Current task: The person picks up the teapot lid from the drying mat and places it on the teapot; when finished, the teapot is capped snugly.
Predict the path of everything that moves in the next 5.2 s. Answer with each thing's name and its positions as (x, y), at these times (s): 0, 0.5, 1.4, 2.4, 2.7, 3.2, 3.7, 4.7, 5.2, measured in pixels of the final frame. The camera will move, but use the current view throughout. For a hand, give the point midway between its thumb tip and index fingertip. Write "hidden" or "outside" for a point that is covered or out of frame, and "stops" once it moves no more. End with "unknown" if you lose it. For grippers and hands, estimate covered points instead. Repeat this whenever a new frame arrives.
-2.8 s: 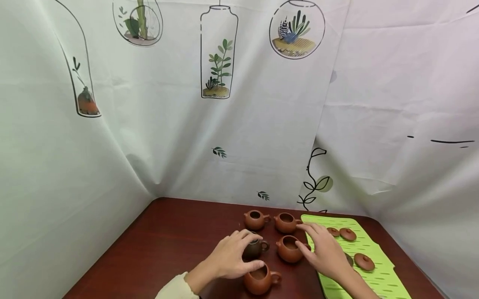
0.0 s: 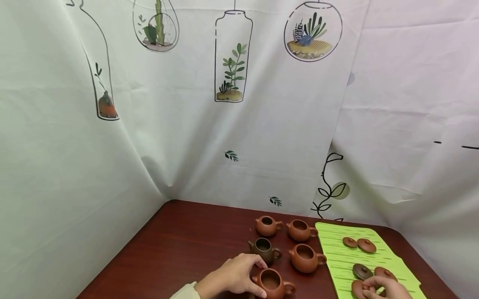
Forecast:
reddish-brown clay teapot lid: hidden hidden (297, 284) (275, 279) (273, 280) stops

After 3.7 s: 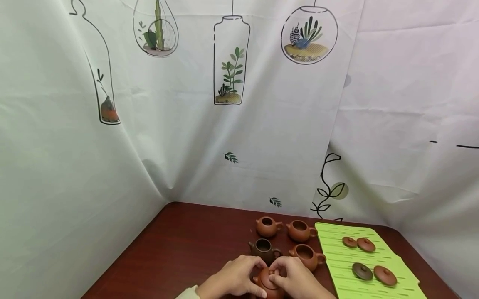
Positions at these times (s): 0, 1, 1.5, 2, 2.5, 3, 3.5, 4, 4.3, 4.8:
left hand: (265, 286) (265, 286) (264, 286) (264, 285) (261, 275) (257, 254) (258, 248) stops
right hand: (266, 282) (265, 281) (266, 280) (270, 275) (279, 271) (288, 268) (299, 266) (315, 266) (327, 265) (350, 263)

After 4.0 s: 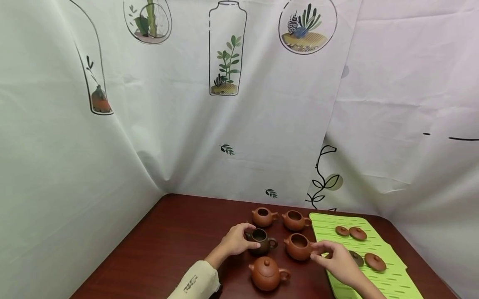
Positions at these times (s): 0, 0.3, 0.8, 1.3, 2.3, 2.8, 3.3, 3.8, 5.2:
dark brown clay teapot lid: (356, 258) (356, 258) (356, 258) (351, 256) (351, 256) (349, 255) (346, 252) (339, 250) (320, 243)
right hand: (309, 255) (321, 254) (343, 251) (349, 254) (352, 260) (351, 259) (348, 254) (341, 253) (321, 246)

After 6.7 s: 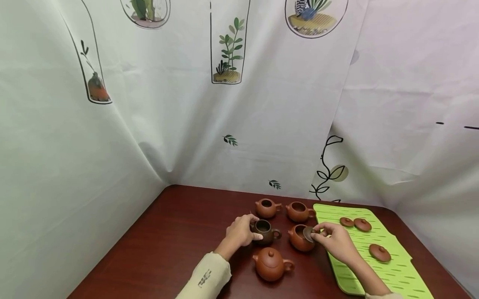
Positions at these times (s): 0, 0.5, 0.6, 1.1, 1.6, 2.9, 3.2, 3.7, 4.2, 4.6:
dark brown clay teapot lid: (310, 235) (304, 233) (303, 234) (299, 233) (295, 233) (280, 231) (277, 230) (270, 228) (264, 226) (262, 224)
right hand: (310, 236) (304, 236) (303, 235) (298, 235) (294, 234) (280, 234) (277, 232) (268, 229) (263, 227) (262, 225)

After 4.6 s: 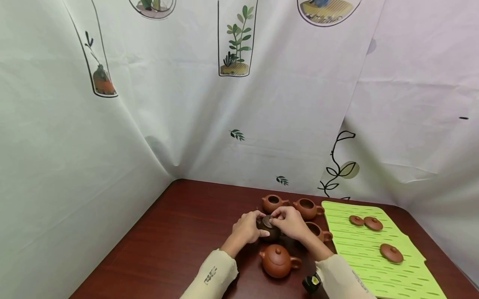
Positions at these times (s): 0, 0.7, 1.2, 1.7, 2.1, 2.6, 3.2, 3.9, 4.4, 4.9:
left hand: (266, 227) (265, 227) (265, 227) (265, 227) (264, 226) (275, 224) (297, 232) (307, 231) stops
right hand: (268, 222) (267, 222) (267, 223) (275, 228) (288, 231) (311, 235) (336, 237) (366, 238) (379, 244) (384, 249)

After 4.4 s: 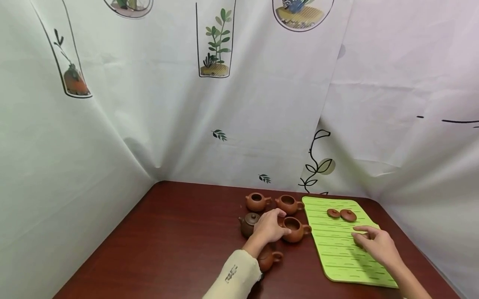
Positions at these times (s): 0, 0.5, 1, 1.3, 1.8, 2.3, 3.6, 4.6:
reddish-brown clay teapot lid: (362, 240) (362, 239) (362, 239) (362, 239) (362, 239) (357, 238) (332, 234) (313, 229)
right hand: (353, 234) (358, 238) (363, 238) (364, 241) (363, 241) (359, 239) (332, 235) (314, 231)

